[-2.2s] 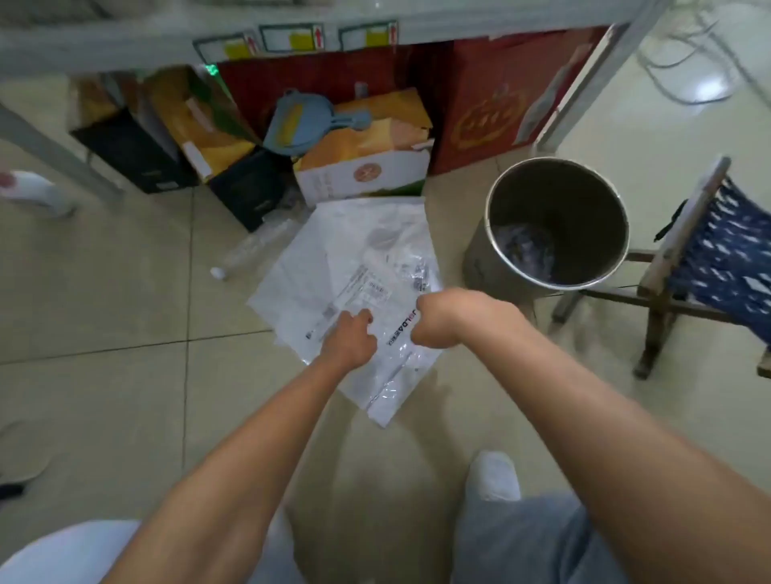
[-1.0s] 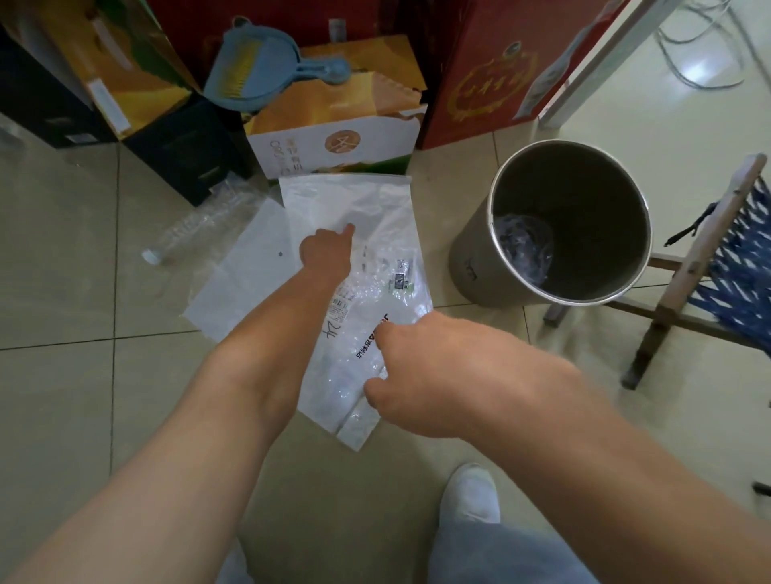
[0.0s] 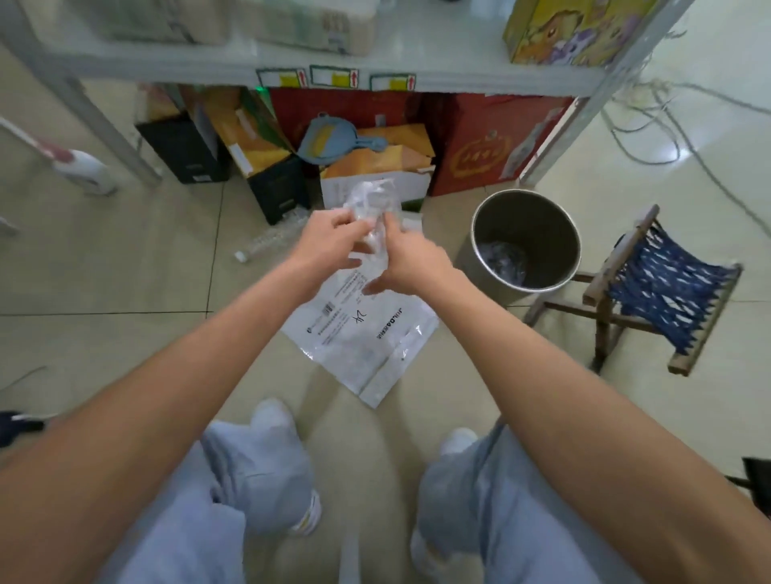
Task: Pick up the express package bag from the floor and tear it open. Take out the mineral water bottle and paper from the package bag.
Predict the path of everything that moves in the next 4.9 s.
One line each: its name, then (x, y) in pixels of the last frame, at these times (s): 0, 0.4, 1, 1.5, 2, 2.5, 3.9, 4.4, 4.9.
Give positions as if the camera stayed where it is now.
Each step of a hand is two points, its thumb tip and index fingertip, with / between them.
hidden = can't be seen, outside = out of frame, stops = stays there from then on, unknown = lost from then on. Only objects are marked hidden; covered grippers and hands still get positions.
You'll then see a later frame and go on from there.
clear plastic bag: (375, 217) (378, 221) (416, 217) (418, 225) (400, 192) hidden (417, 172) (423, 153) (469, 141)
white express mailer bag: (359, 331) (359, 331) (359, 331) (364, 326) (363, 251) (445, 166) (428, 248) (407, 262) (404, 269)
white plastic packaging bag: (381, 227) (381, 227) (381, 227) (381, 227) (381, 227) (381, 227) (362, 253) (389, 258) (400, 261)
left hand: (373, 223)/(372, 237) (380, 208)/(365, 225) (366, 294)/(379, 276) (360, 284)/(364, 280) (355, 217)/(354, 216) (406, 229)/(409, 227) (353, 242)/(350, 246) (400, 204)/(399, 213) (401, 197)/(413, 203)
right hand: (361, 289)/(385, 216) (421, 238)/(418, 244) (440, 250)/(436, 242) (455, 260)/(453, 256) (423, 237)/(426, 248) (419, 219)/(411, 237) (431, 235)/(434, 245) (408, 212)/(403, 245) (427, 210)/(422, 217)

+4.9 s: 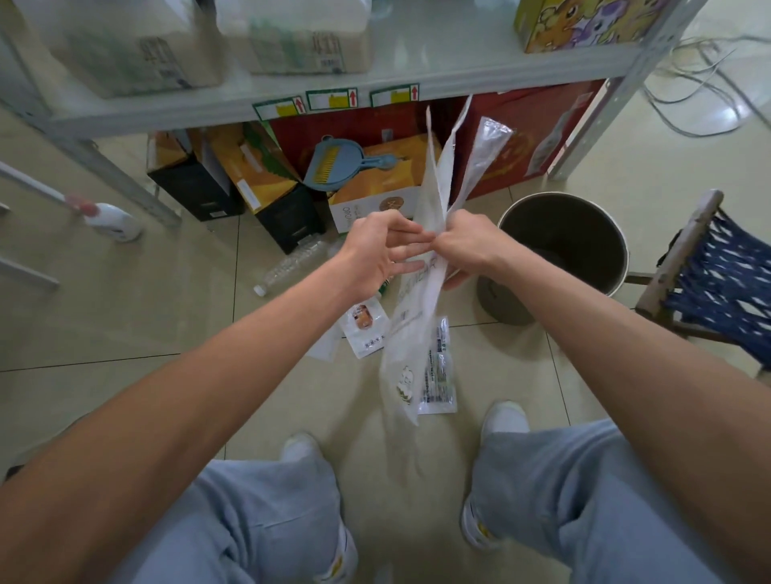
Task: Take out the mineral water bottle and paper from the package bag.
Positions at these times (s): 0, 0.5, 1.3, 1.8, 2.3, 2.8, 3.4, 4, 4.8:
clear plastic bag: (478, 163) (478, 175) (465, 171) (459, 185) (489, 174) (473, 184) (461, 178) (461, 175) (446, 136)
white express mailer bag: (419, 307) (472, 306) hidden hidden hidden hidden hidden hidden hidden
white plastic packaging bag: (416, 295) (464, 293) (459, 294) (452, 305) (433, 312) (455, 312) (455, 307) (423, 284) (416, 289)
printed plastic wrapper: (434, 367) (434, 367) (393, 343) (433, 282) (426, 270) (434, 278) (429, 271) (404, 271) hidden
small white snack packet: (364, 323) (364, 323) (364, 323) (364, 323) (364, 323) (364, 323) (363, 314) (383, 252) (390, 214)
left hand: (408, 230)/(423, 234) (374, 353)/(364, 350) (394, 357)/(380, 353) (447, 278)/(444, 288) (451, 269)/(449, 274) (374, 320)/(350, 329) (366, 330)/(355, 341) (395, 256)/(394, 272) (326, 290)/(321, 292)
right hand: (438, 242)/(434, 247) (454, 254)/(463, 248) (448, 251)/(457, 246) (442, 270)/(444, 283) (441, 250)/(443, 253) (447, 262)/(449, 256) (447, 256)/(447, 253) (419, 258)/(420, 266) (415, 232)/(417, 225)

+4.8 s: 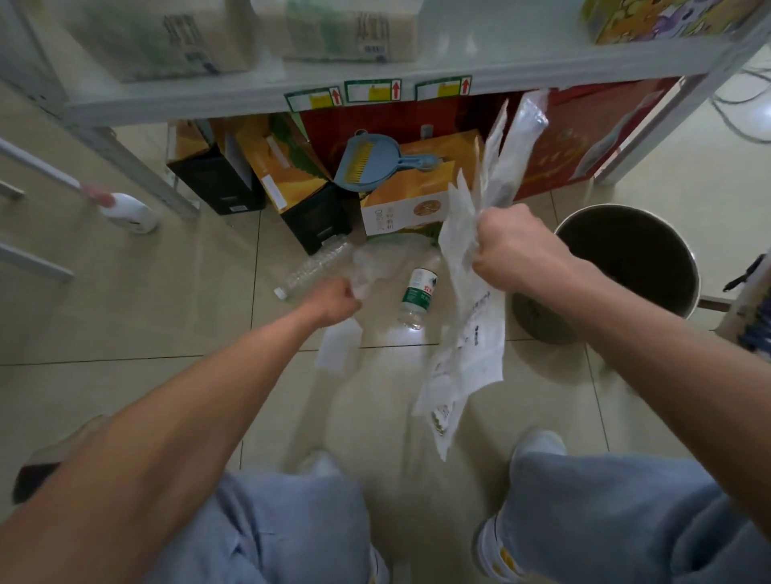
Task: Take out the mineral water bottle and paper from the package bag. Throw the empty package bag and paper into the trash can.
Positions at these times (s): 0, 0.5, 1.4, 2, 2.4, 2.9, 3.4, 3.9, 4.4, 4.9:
clear plastic bag: (520, 144) (509, 181) (501, 192) (477, 155) (519, 147) (546, 140) (555, 150) (557, 122) (733, 54) outside
white plastic packaging bag: (470, 319) (486, 315) (493, 325) (456, 300) (469, 326) (505, 293) (506, 288) (502, 274) (538, 239) (728, 248)
small white snack packet: (459, 241) (445, 250) (451, 261) hidden hidden hidden hidden hidden hidden hidden
white sheet of paper: (340, 337) (343, 315) (338, 324) (409, 261) (460, 219) (500, 227) (500, 233) (510, 215) hidden hidden
crumpled translucent bag: (385, 258) (385, 258) (385, 258) (385, 258) (385, 258) (385, 258) (393, 258) (407, 208) (509, 156) (737, 133)
left hand: (357, 304)/(352, 305) (353, 344)/(319, 346) (331, 349)/(315, 351) (414, 268)/(409, 267) (492, 284)/(499, 263) (401, 262)/(403, 261) (398, 268)/(388, 266) (384, 218)/(383, 198) (566, 209)/(567, 192) (748, 227)/(763, 209)
right hand: (473, 254)/(474, 244) (491, 272)/(494, 271) (494, 281)/(499, 283) (456, 245)/(459, 244) (466, 230)/(479, 254) (517, 236)/(518, 234) (530, 242)/(537, 245) (520, 226)/(521, 220) (558, 153)/(564, 152) (731, 188)/(748, 186)

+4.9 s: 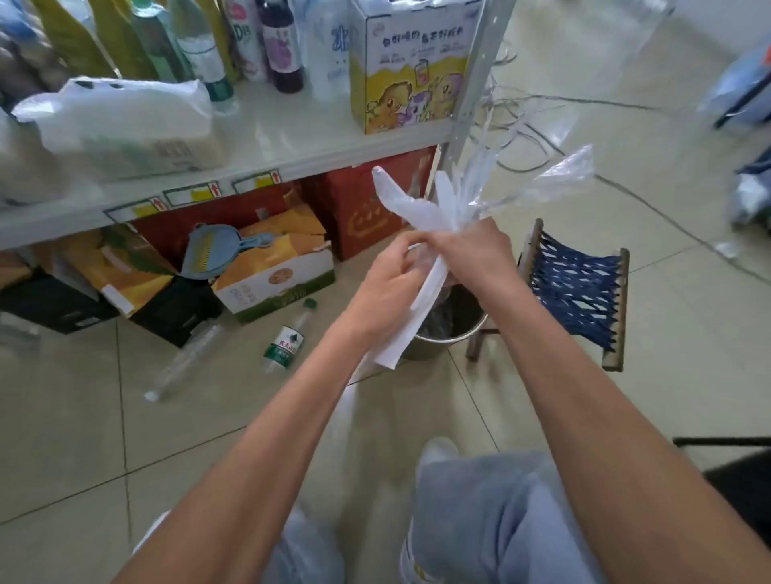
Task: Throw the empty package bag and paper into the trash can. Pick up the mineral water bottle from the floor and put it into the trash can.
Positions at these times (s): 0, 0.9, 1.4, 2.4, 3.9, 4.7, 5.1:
white plastic packaging bag: (428, 271) (410, 279) (415, 291) (406, 299) (411, 282) stops
green-label water bottle: (287, 344) (287, 344) (287, 344) hidden (288, 342) (311, 293) (323, 316)
left hand: (430, 256)/(438, 242) (396, 293)/(405, 288) (381, 270)/(389, 268) (359, 234)/(369, 231) (293, 364)/(270, 354) (327, 321)/(321, 318) (191, 378)/(183, 384)
right hand: (420, 233)/(441, 226) (441, 276)/(437, 263) (429, 307)/(425, 307) (413, 322)/(418, 312) (320, 315)/(325, 311) (287, 285)/(315, 284) (293, 318)/(324, 303)

